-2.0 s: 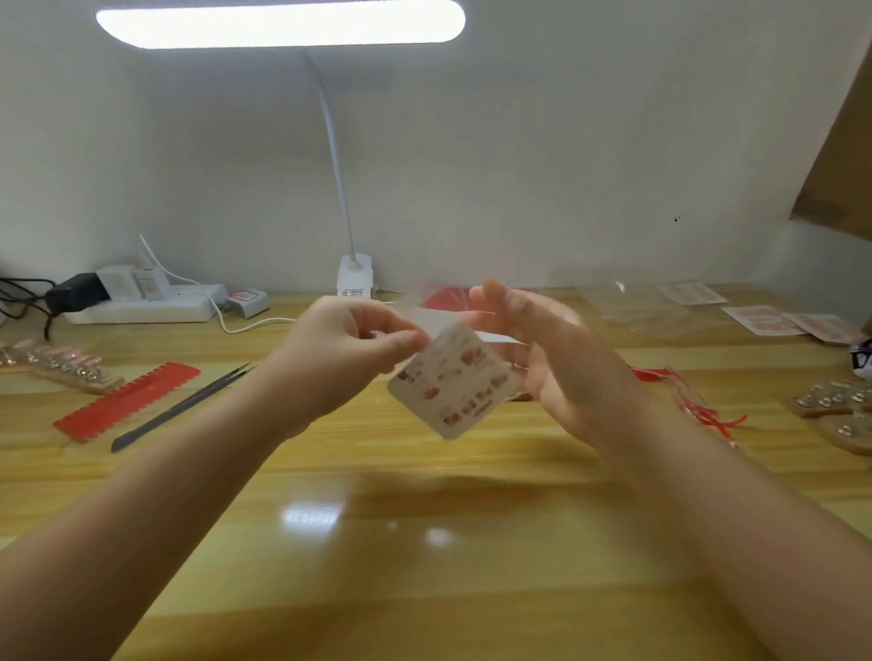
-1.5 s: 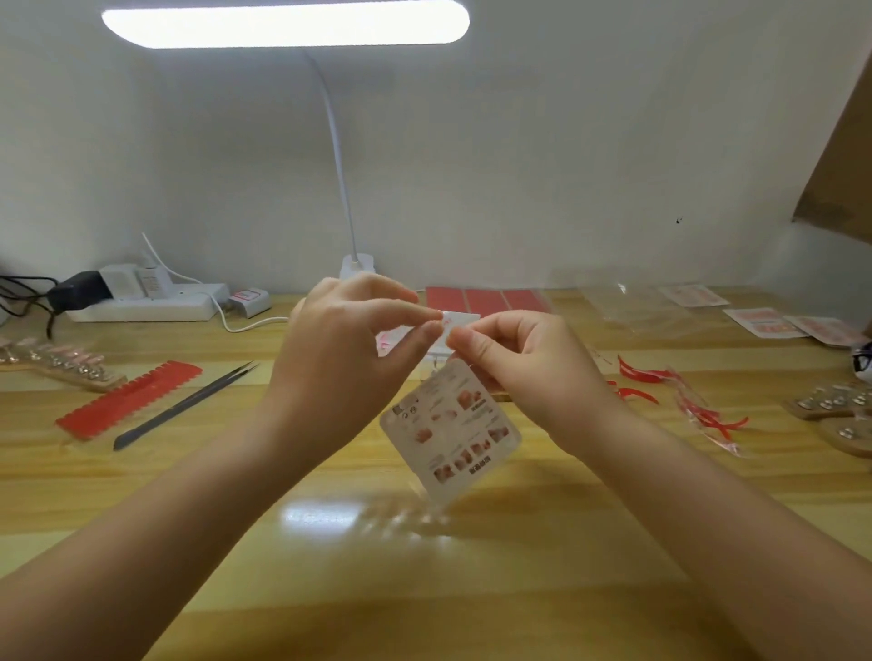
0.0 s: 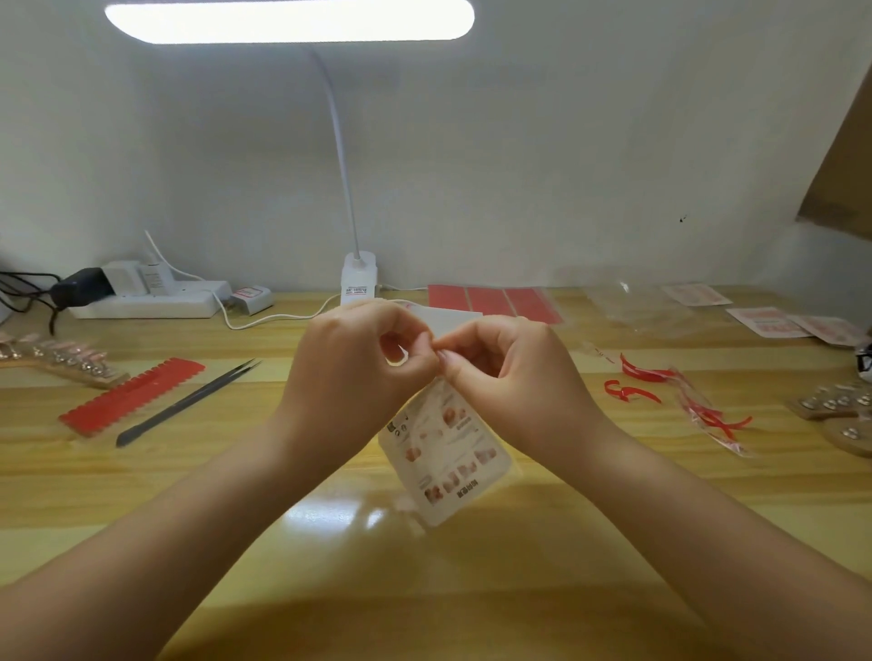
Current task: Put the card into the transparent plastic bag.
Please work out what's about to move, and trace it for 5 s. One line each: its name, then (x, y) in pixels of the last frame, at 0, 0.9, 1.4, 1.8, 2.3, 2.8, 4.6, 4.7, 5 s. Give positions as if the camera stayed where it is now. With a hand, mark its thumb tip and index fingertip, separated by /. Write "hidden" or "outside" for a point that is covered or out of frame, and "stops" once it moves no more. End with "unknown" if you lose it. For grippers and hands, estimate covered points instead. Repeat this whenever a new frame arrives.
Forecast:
printed card in clear plastic bag: (444, 452) (497, 395) (495, 420) (511, 469) (548, 476) (540, 482) stops
thin clear bag seal liner: hidden (391, 335) (387, 299) (513, 282) hidden hidden hidden hidden hidden
left hand: (424, 338)/(425, 342) (376, 332)/(375, 336) (384, 311)/(388, 316) (500, 283)/(497, 305) (639, 349)/(633, 353) (635, 369)/(639, 331) (653, 363)/(640, 377) (665, 351)/(643, 364) unknown
right hand: (438, 351)/(427, 354) (511, 312)/(508, 317) (504, 335)/(504, 340) (527, 387)/(528, 391) (567, 410)/(571, 415) (548, 416)/(563, 420) (535, 400)/(526, 399) (531, 401)/(525, 399) (528, 405)/(534, 417)

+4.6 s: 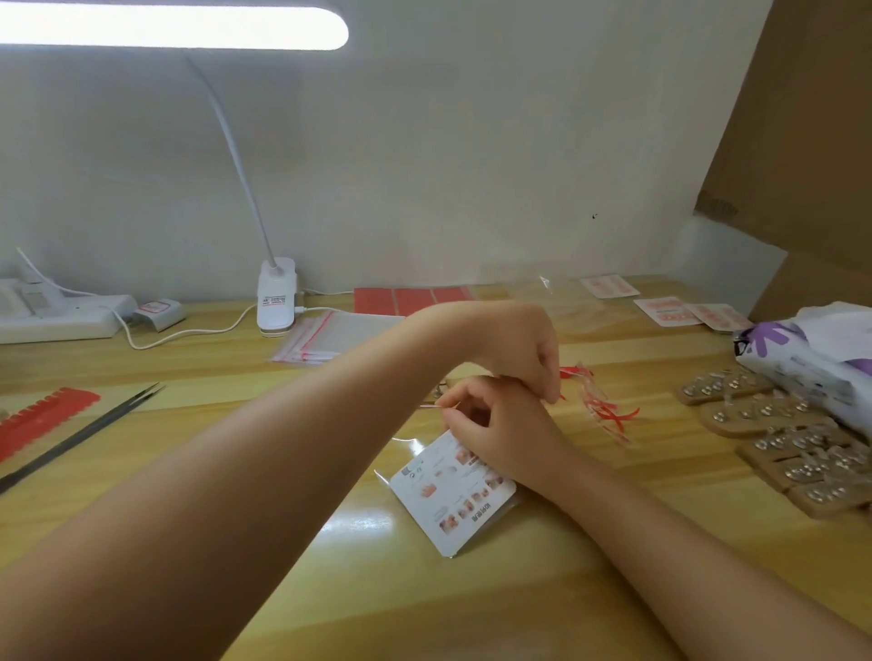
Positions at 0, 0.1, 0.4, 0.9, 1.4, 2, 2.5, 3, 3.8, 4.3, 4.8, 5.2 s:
printed card in clear plastic bag: (452, 492) (452, 493) (448, 496) (462, 503) (451, 476) (385, 451) (383, 467) (383, 468) (380, 470) (372, 467) (366, 448) (354, 454)
right hand: (446, 408)/(438, 408) (442, 409)/(436, 409) (438, 414)/(440, 428) (466, 427)/(486, 439) (451, 394)/(452, 403) (434, 389)/(431, 377) (429, 404)/(427, 398) (434, 418)/(427, 408) (425, 427)/(429, 409) (422, 431)/(428, 382) (413, 410)/(431, 361) (407, 410)/(425, 355)

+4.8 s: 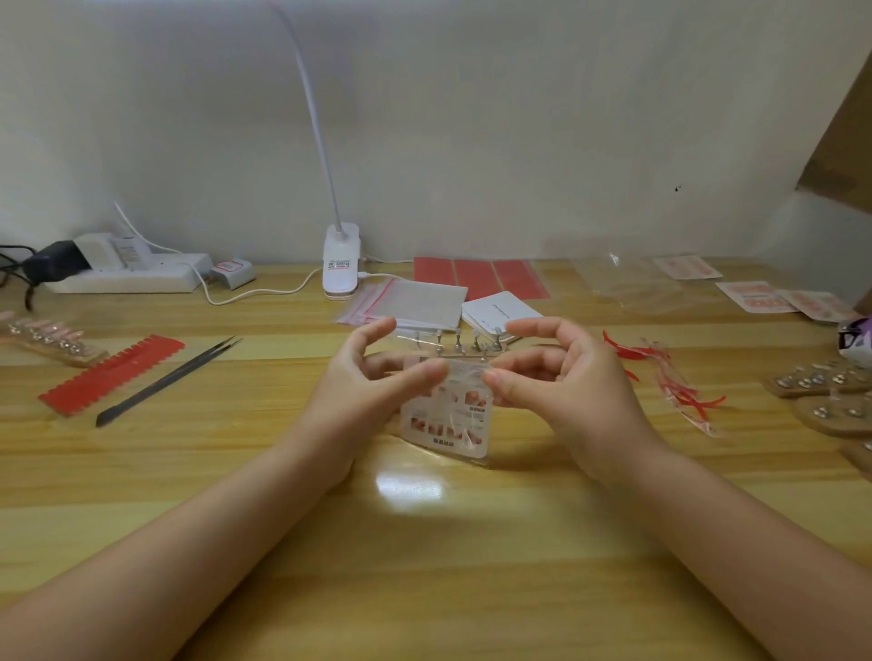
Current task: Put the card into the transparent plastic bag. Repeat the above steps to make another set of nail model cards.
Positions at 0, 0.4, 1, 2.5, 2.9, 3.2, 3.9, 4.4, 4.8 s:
printed card in clear plastic bag: (447, 406) (437, 410) (458, 347) (760, 299) (734, 319) (745, 319) stops
wooden stand with pink nails: (59, 342) (59, 342) (59, 342) (59, 342) (59, 342) (59, 342) (59, 342) (35, 335) (144, 334)
left hand: (451, 371)/(403, 319) (427, 365)/(415, 324) (421, 344)/(432, 341) (626, 391)/(631, 382) (603, 399)/(609, 392) (577, 384)/(595, 369) (270, 375)/(282, 370) (110, 330)/outside (91, 352)/(36, 338)
right hand: (485, 376)/(505, 328) (480, 375)/(500, 321) (522, 324)/(506, 354) (762, 309)/(792, 297) (751, 300)/(795, 283) (603, 312)/(609, 318) (338, 366)/(347, 363) (342, 375)/(338, 371) (340, 377)/(338, 374)

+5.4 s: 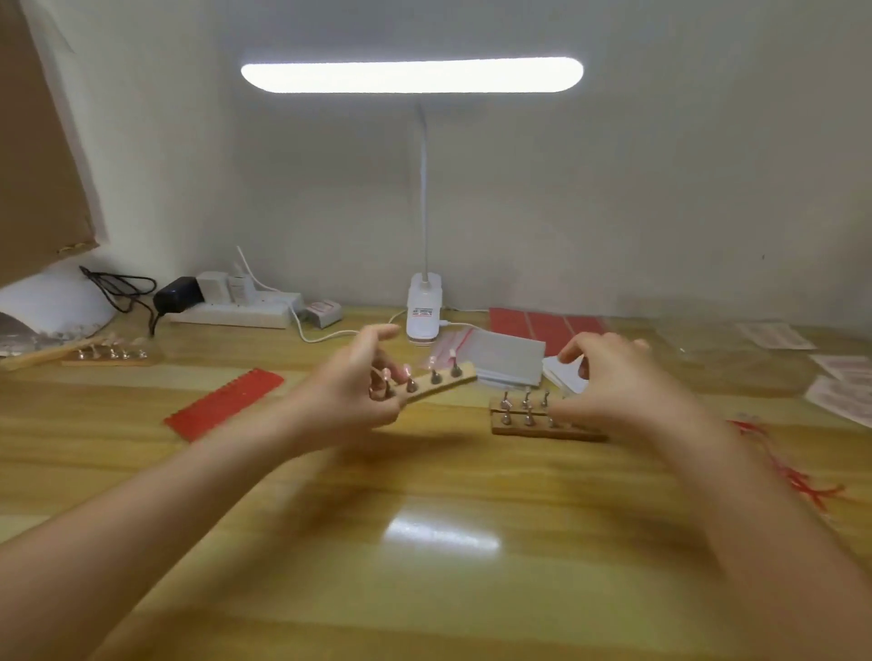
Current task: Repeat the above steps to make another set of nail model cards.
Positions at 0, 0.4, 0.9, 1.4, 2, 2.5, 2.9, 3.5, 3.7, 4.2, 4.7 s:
empty two-row wooden nail stand: (542, 418) (539, 417) (563, 447) (851, 421) (851, 478) (810, 471) outside outside stops
wooden stand with pink nails: (424, 383) (462, 448) (467, 447) (519, 452) (523, 452) (523, 451) (521, 451) (510, 420) (513, 419) (501, 409) (498, 412)
left hand: (406, 397)/(405, 326) (438, 449)/(456, 379) (435, 448)/(463, 392) (484, 451)/(511, 397) (490, 452)/(514, 390) (490, 453)/(514, 392) (490, 454)/(512, 394) (487, 418)/(475, 360) (480, 417)/(468, 366) (449, 409)/(456, 361) (433, 401)/(440, 355)
right hand: (548, 405)/(555, 356) (559, 439)/(533, 364) (565, 474)/(549, 397) (835, 465)/(866, 415) (801, 501)/outside (780, 493)/(867, 436) (870, 508)/outside (640, 390)/(653, 378) (560, 434)/(572, 396) (542, 408)/(548, 382) (573, 390)/(592, 374)

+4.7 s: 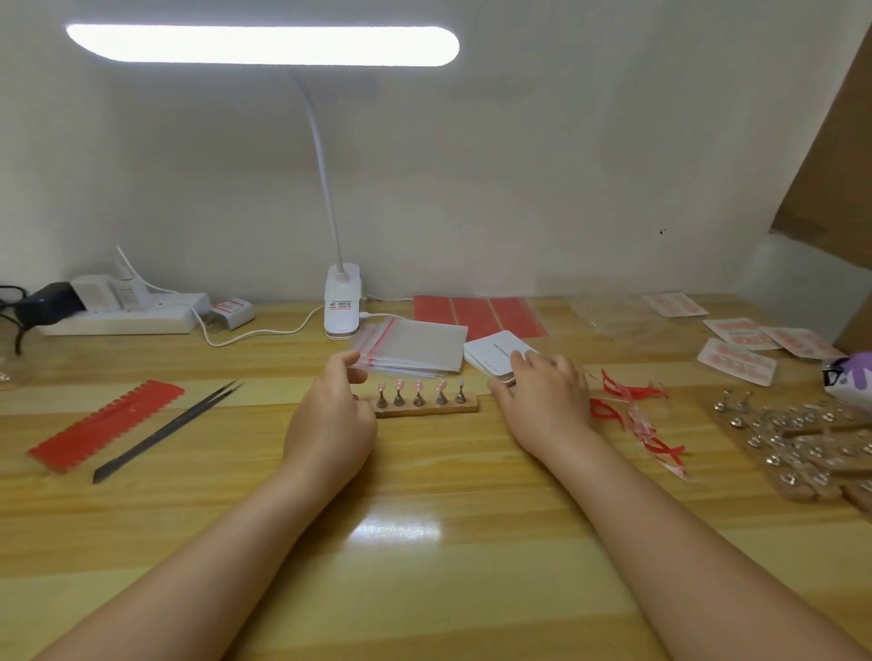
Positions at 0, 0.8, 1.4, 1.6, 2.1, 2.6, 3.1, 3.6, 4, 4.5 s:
white Handmade Nail card: (499, 352) (461, 281) (407, 287) (404, 352) (418, 317) (405, 402) (406, 452) (416, 463) stops
sheet of red adhesive strips: (106, 424) (106, 424) (106, 424) (106, 424) (106, 424) (130, 411) (148, 402) (147, 390) (115, 253) (392, 290)
left hand: (352, 398)/(357, 349) (375, 315)/(366, 294) (360, 315)/(358, 293) (372, 291)/(364, 258) (394, 335)/(376, 326) (255, 352)/(241, 345) (180, 414)/(106, 417) (169, 394)/(111, 419) (138, 257)/(135, 324) (404, 343)/(382, 255)
right hand: (494, 373)/(513, 355) (483, 330)/(487, 310) (447, 311)/(455, 293) (451, 320)/(431, 308) (451, 334)/(451, 326) (435, 406)/(438, 382) (435, 471)/(434, 433) (441, 470)/(442, 411) (420, 404)/(434, 393) (426, 315)/(419, 304)

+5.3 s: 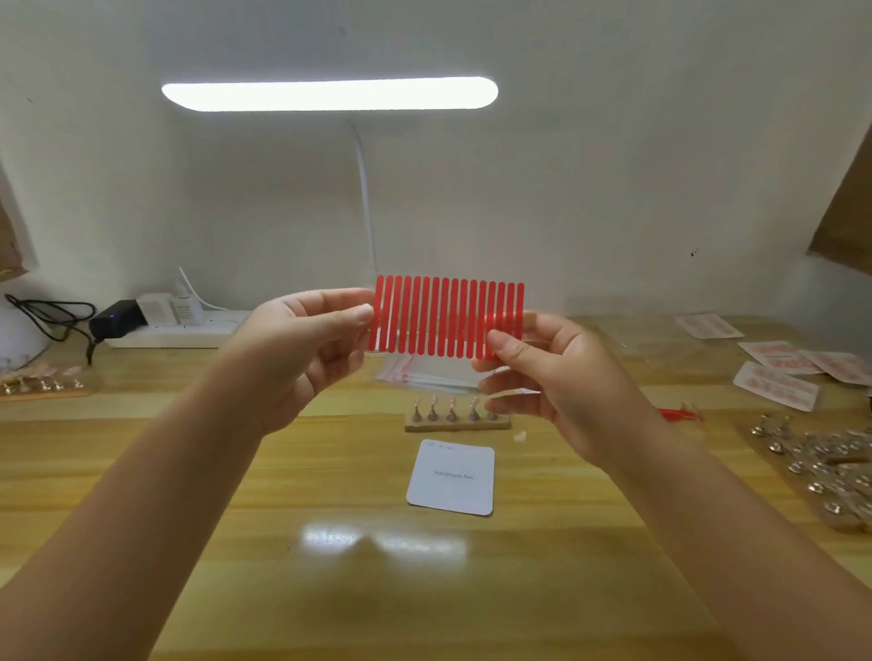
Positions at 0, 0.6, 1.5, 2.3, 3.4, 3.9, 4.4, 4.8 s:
sheet of red adhesive strips: (447, 318) (426, 333) (397, 361) (373, 378) (143, 456) stops
single red adhesive strip: hidden hidden (418, 296) (384, 284) (202, 340) (433, 359) (434, 345) (462, 369)
left hand: (367, 316)/(379, 304) (347, 272)/(349, 246) (399, 299)/(399, 311) (347, 276)/(361, 293) (184, 330)/(196, 350) (422, 356)/(403, 369) (441, 369)/(451, 364) (440, 369)/(458, 342)
right hand: (489, 338)/(479, 333) (468, 356)/(460, 327) (468, 364)/(453, 342) (450, 386)/(439, 355) (442, 496)/(457, 446) (450, 364)/(434, 381) (454, 379)/(443, 369) (474, 371)/(470, 378)

